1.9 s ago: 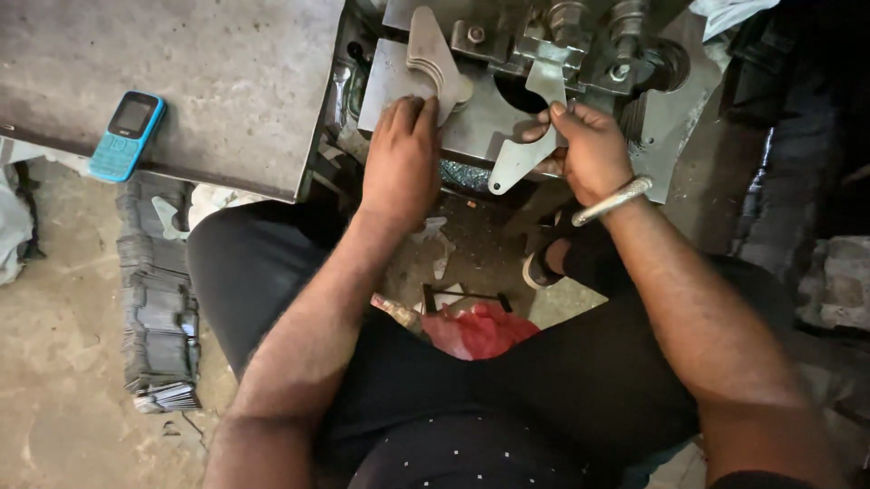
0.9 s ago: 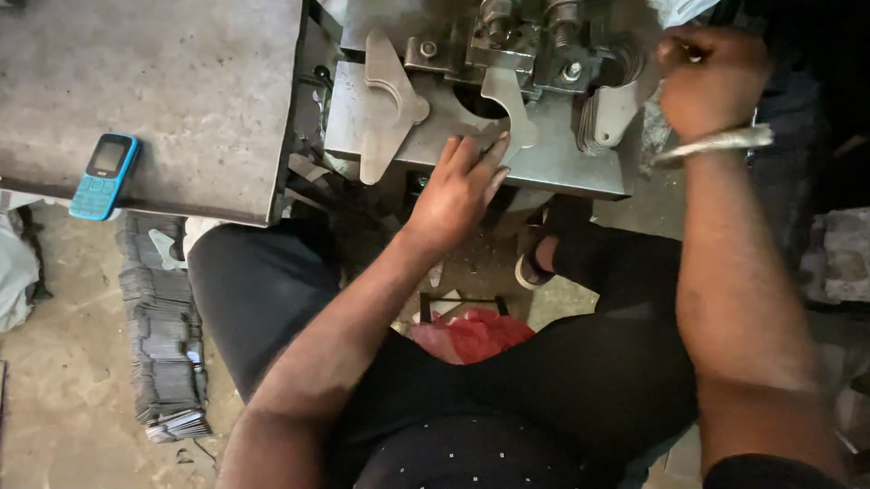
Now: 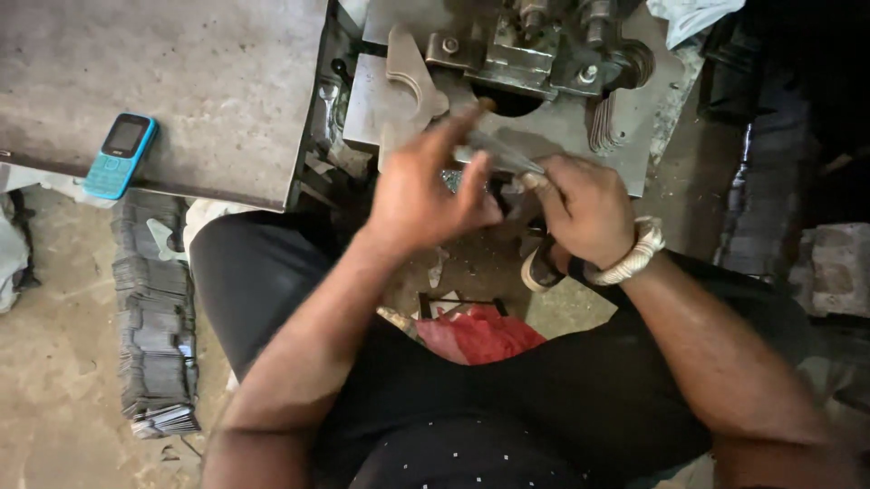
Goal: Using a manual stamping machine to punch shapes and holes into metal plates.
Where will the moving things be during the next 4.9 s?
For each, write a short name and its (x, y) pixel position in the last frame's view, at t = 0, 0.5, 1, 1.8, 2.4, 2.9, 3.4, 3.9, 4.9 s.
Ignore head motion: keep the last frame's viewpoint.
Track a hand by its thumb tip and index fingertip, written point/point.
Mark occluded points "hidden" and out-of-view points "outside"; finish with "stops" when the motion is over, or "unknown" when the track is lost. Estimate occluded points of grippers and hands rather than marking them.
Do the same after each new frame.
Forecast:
flat notched metal plate: (506, 153) (528, 128) (516, 124) (655, 82) (655, 82) (655, 82) (655, 82) (655, 82) hidden
flat notched metal plate: (426, 101) (426, 101) (498, 113) (529, 108) (529, 99) (531, 125) (525, 123) (592, 136) (658, 81)
flat notched metal plate: hidden hidden (423, 91) (423, 91) (423, 91) (423, 91) (425, 84) (535, 120) (531, 107)
left hand: (486, 160)/(475, 112) (417, 142)/(410, 110) (469, 164)/(479, 130) (515, 165)/(524, 124) (516, 172)/(521, 136) (430, 143)/(410, 104) (420, 135)/(417, 97) (509, 163)/(519, 129) (519, 165)/(525, 127)
right hand: (534, 173)/(527, 158) (533, 107)/(520, 120) (527, 108)/(521, 113) (686, 48)/(700, 39) (528, 165)/(523, 117) (540, 115)/(528, 127) (533, 102)/(520, 112) (603, 131)/(608, 129) (565, 140)/(559, 109)

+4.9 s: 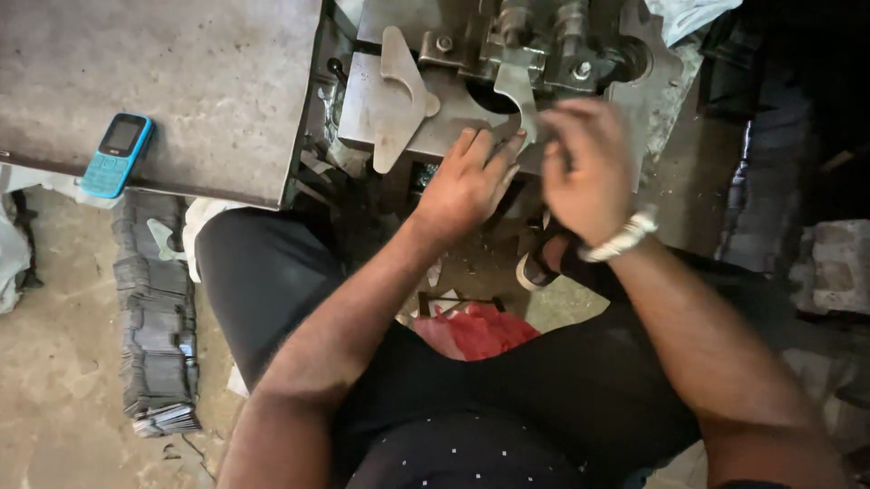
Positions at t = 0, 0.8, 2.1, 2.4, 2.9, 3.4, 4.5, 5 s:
flat notched metal plate: (525, 114) (518, 128) (642, 85) (642, 85) (642, 85) (642, 85) hidden hidden
flat notched metal plate: (417, 99) (417, 99) (528, 113) (531, 110) (503, 152) (521, 119) (668, 91) (638, 78)
flat notched metal plate: hidden hidden (417, 94) (417, 94) (417, 94) (417, 94) (524, 109) (523, 106)
left hand: (514, 170)/(520, 132) (413, 148)/(399, 114) (515, 167)/(519, 125) (516, 166)/(522, 124) (507, 182)/(502, 143) (413, 137)/(397, 107) (517, 161)/(520, 125) (512, 164)/(515, 127)
right hand: (561, 145)/(554, 114) (525, 108)/(515, 119) (674, 49)/(683, 38) (649, 96)/(652, 72) (529, 178)/(518, 148) (528, 101)/(516, 113) (688, 74)/(681, 73) (667, 62)/(684, 45)

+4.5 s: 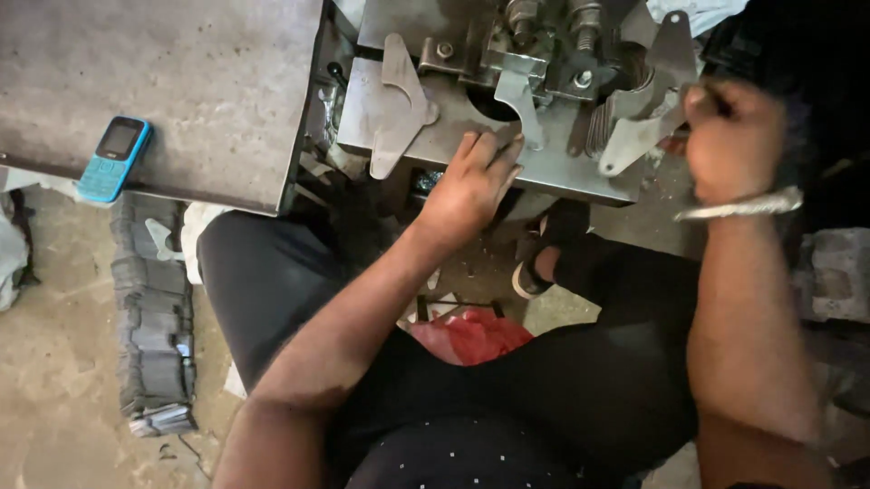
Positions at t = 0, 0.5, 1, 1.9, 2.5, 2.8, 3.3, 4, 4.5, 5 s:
flat notched metal plate: (669, 103) (639, 91) (639, 91) (639, 91) hidden hidden hidden hidden hidden hidden
flat notched metal plate: (525, 120) (524, 117) (500, 147) (521, 131) (658, 114) (643, 90) hidden hidden hidden hidden
stack of punched metal plates: (625, 95) (625, 95) (625, 95) (625, 95) (625, 95) (625, 95) (625, 95) (654, 107) (639, 146) (620, 159)
left hand: (517, 172)/(520, 136) (512, 174)/(515, 138) (506, 185)/(498, 139) (406, 142)/(404, 114) (398, 137)/(402, 104) (401, 133)/(399, 98) (658, 163)/(672, 73) (627, 166)/(660, 100) (627, 150)/(629, 108) (616, 133)/(600, 108)
right hand: (689, 85)/(682, 84) (668, 73)/(685, 57) (522, 185)/(508, 150) (526, 107)/(516, 119) (666, 87)/(663, 87) (678, 49)/(684, 45) (690, 104)/(670, 126) (682, 91)/(639, 115) (694, 110)/(661, 118) (614, 162)/(633, 114)

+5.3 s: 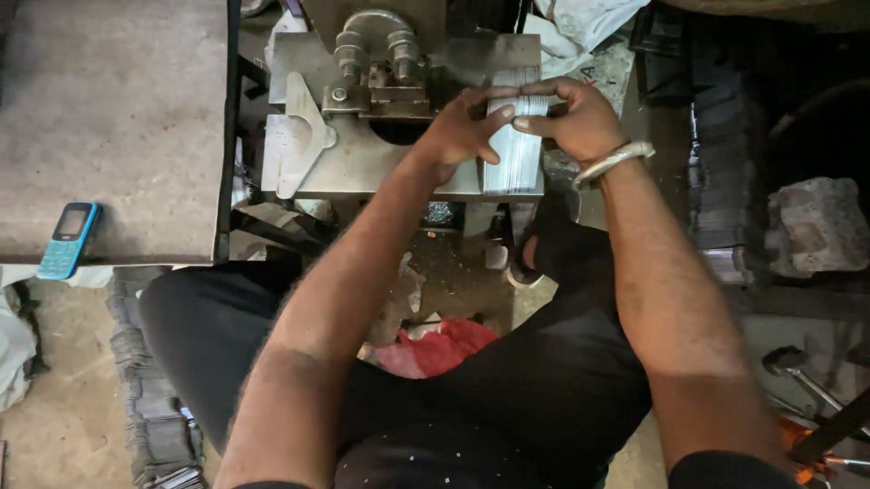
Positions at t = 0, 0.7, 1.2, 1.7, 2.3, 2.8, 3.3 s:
stack of punched metal plates: (514, 130) (521, 115) (522, 111) (560, 115) (829, 256) outside outside
left hand: (513, 113)/(508, 93) (493, 84)/(488, 49) (406, 357)/(458, 313) (438, 305)/(452, 293) (487, 262)/(477, 264) (574, 214)/(551, 210) (566, 274)/(543, 258)
right hand: (516, 127)/(521, 95) (487, 109)/(549, 77) (502, 114)/(560, 97) (535, 115)/(589, 103) outside outside outside

